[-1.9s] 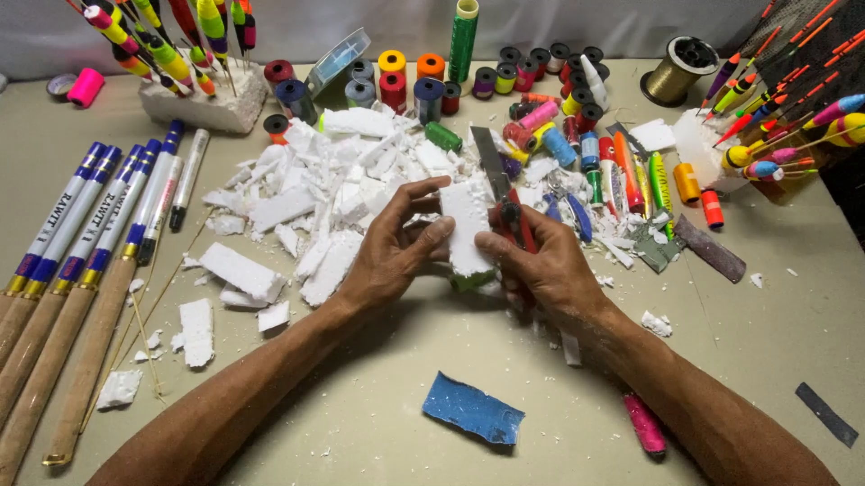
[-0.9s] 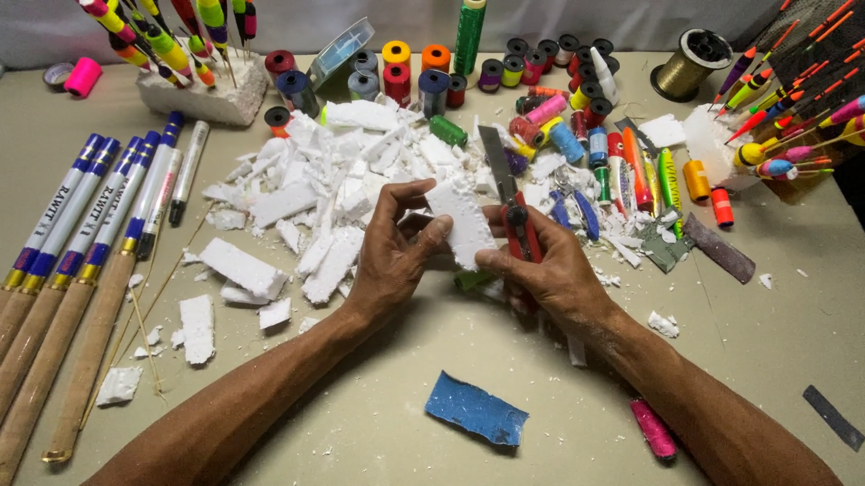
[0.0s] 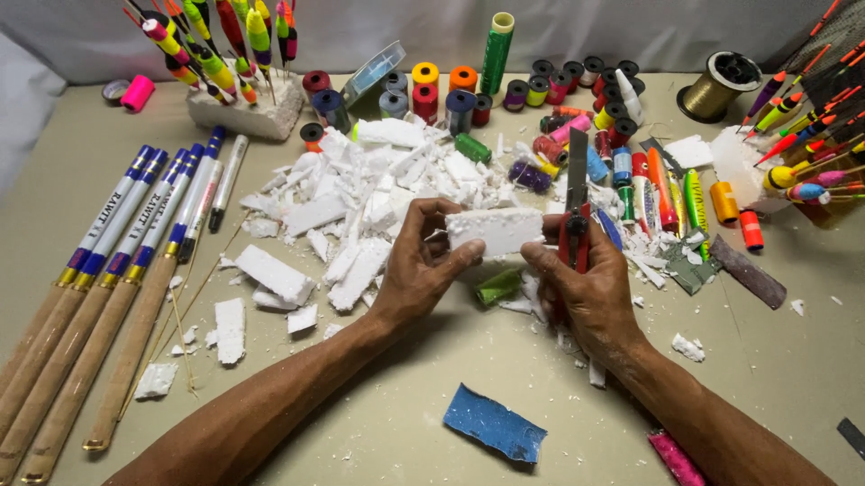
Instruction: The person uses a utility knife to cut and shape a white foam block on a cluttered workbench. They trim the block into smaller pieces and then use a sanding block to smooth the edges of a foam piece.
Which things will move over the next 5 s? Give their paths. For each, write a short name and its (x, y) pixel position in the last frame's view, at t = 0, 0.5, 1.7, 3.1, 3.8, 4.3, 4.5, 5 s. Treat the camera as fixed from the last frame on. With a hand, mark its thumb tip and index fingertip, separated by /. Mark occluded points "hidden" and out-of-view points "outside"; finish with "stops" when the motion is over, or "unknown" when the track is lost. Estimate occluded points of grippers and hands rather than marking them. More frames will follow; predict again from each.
red utility knife: (576, 216) (584, 216) (586, 221) (588, 221) (590, 219) (594, 215) (590, 217) (587, 218)
large white foam block: (495, 231) (502, 234) (506, 238) (509, 231) (506, 229) (487, 224) (485, 225) (344, 113)
left hand: (478, 244)/(457, 204) (473, 242)/(459, 218) (472, 244)/(459, 217) (472, 247)/(464, 189) (495, 264)/(473, 204) (471, 257)/(448, 210) (468, 256)/(449, 211) (346, 145)/(302, 110)
right hand: (526, 249)/(542, 228) (536, 247)/(550, 229) (541, 255)/(553, 237) (543, 247)/(556, 228) (550, 243)/(554, 230) (578, 231)/(561, 228) (573, 233)/(557, 230) (571, 234)/(556, 231)

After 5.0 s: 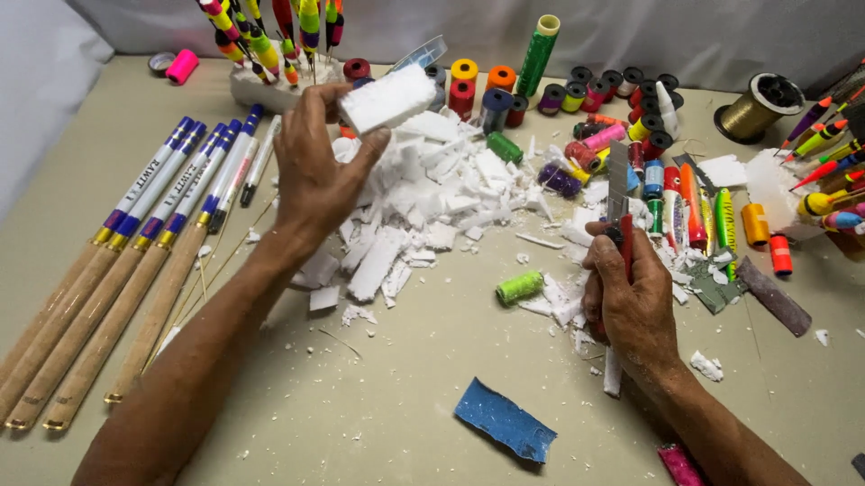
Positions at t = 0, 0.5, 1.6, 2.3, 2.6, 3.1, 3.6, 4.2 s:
large white foam block: (388, 99) (354, 131) (342, 137) stops
small white foam piece: hidden hidden hidden hidden hidden (408, 178) (405, 162) (407, 159)
left hand: (386, 130)/(346, 92) (358, 133)/(346, 92) (405, 203)/(417, 163) (421, 203)/(425, 186) (400, 184)/(410, 161) (398, 189)/(392, 180) (383, 150)/(381, 178) (388, 141)/(384, 182)

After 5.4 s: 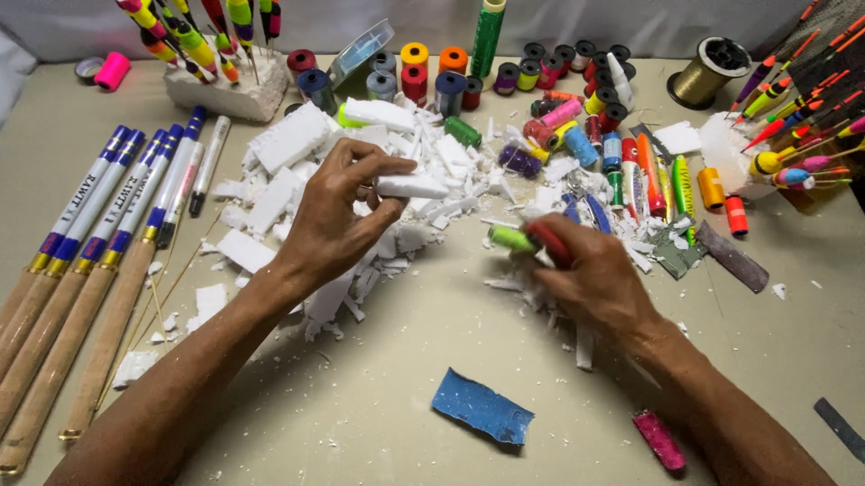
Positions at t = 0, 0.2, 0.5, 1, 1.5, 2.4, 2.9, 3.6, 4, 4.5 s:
red utility knife: (547, 239) (662, 114) (636, 31) (616, 100) (531, 239) (497, 273) (493, 275) (489, 276) (490, 273) (504, 302)
small white foam piece: (411, 186) (426, 201) (451, 228) (472, 246) (467, 251) stops
lime green thread spool: (511, 239) (618, 106) (615, 42) (586, 94) stops
left hand: (395, 201)/(414, 168) (425, 226)/(424, 180) (442, 257)/(449, 212) (471, 287)/(475, 244) (458, 286)/(467, 230) (478, 286)/(463, 247) stops
right hand: (520, 262)/(521, 238) (610, 123)/(638, 116) (610, 57)/(639, 31) (603, 125)/(614, 125) (536, 279)/(540, 232) (511, 313)/(506, 260) (508, 318)/(498, 263) (509, 323)/(494, 261) (508, 315)/(494, 261) (529, 356)/(514, 295)

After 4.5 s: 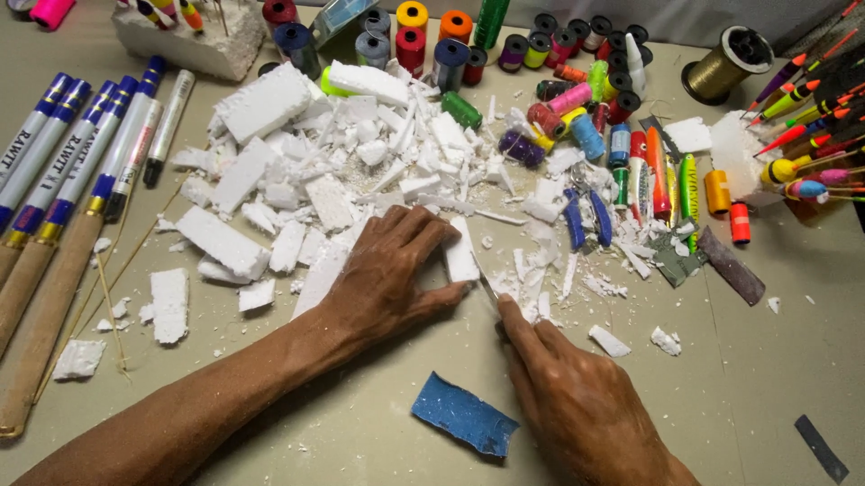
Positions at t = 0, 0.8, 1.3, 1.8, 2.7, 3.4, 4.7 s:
red utility knife: (495, 304) (539, 228) (559, 229) (513, 249) (508, 280) (500, 283) (499, 284)
small white foam piece: (459, 251) (470, 241) (476, 236) (453, 244) (460, 239) (465, 248) (466, 251)
thin white foam offcut: hidden hidden (513, 250) (528, 227) stops
left hand: (470, 290)/(454, 240) (469, 274)/(463, 229) (460, 261)/(461, 217) (474, 289)/(442, 209) (432, 246)/(453, 206) (479, 275)/(456, 226) (477, 283)/(460, 228)
right hand: (517, 363)/(505, 297) (534, 256)/(537, 237) (519, 243)/(525, 249) (514, 293)/(520, 245) (518, 328)/(518, 271) (521, 338)/(511, 273) (521, 346)/(511, 273)

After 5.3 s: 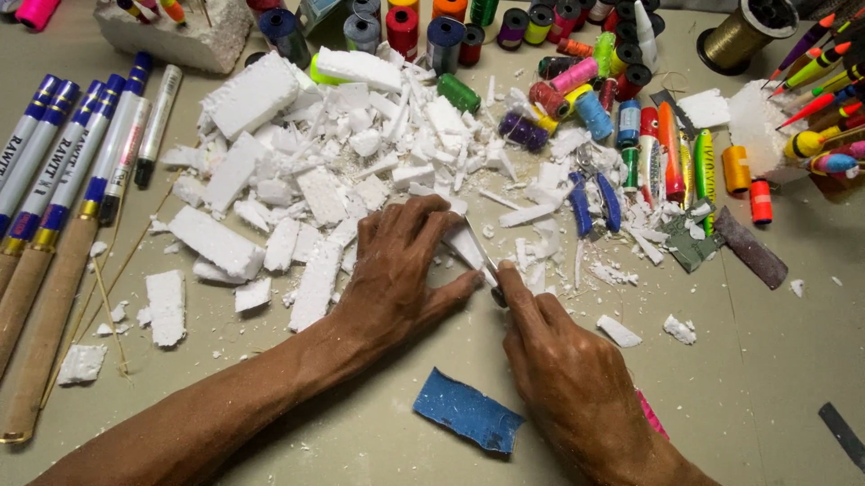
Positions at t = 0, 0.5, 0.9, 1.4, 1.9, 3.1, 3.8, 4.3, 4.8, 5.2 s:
red utility knife: (493, 277) (493, 279) (500, 293) (523, 286) (502, 271) (489, 258) (520, 276) (526, 278) (533, 274) (517, 274)
small white foam piece: (465, 246) (462, 245) (462, 242) (456, 241) (462, 238) (463, 241) (463, 242) (450, 232) (438, 226) (449, 237)
left hand: (474, 277)/(457, 220) (472, 275)/(457, 219) (474, 275)/(454, 218) (465, 279)/(454, 216) (465, 265)/(458, 223) (467, 263)/(464, 218) (479, 272)/(457, 217) (451, 254)/(451, 214) (441, 247)/(436, 211) (447, 257)/(440, 202)
right hand: (520, 338)/(503, 262) (524, 339)/(504, 272) (541, 358)/(513, 288) (551, 359)/(535, 284) (521, 321)/(512, 257) (510, 310)/(500, 246) (540, 332)/(532, 263) (544, 334)/(536, 262) (548, 324)/(542, 258) (537, 315)/(525, 261)

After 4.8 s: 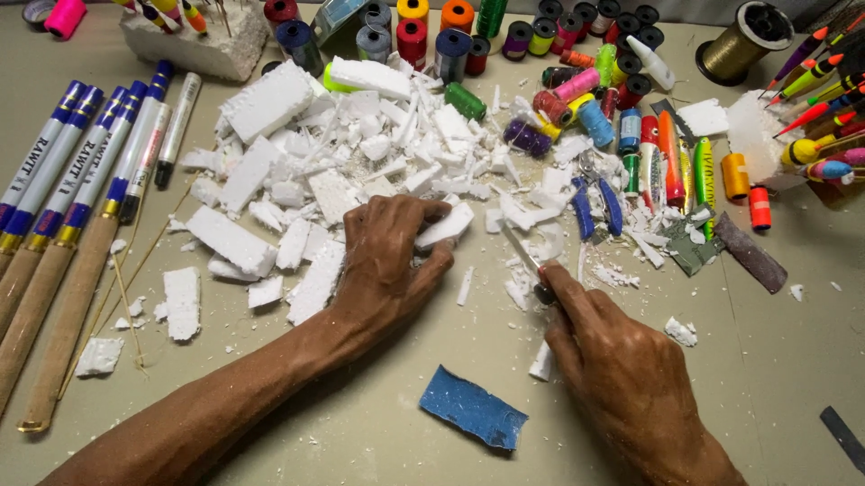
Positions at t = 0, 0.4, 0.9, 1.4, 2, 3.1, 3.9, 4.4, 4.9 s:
red utility knife: (537, 274) (521, 274) (504, 276) (501, 276) (496, 275) (571, 239) (574, 240) (509, 294) (499, 309)
small white foam piece: (445, 227) (455, 237) (459, 241) (459, 240) (463, 241) (469, 234) (457, 233) (480, 248) (479, 255)
left hand: (447, 247)/(443, 213) (453, 256)/(447, 203) (456, 254)/(453, 230) (454, 253)/(455, 233) (457, 255)/(459, 234) (463, 252)/(467, 205) (450, 237)/(464, 184) (471, 246)/(498, 220) (472, 248)/(494, 220)
right hand: (551, 323)/(545, 259) (540, 314)/(529, 261) (527, 322)/(513, 267) (527, 332)/(511, 269) (528, 326)/(507, 272) (574, 283)/(591, 241) (581, 270)/(593, 243) (515, 315)/(520, 274) (508, 325)/(516, 291)

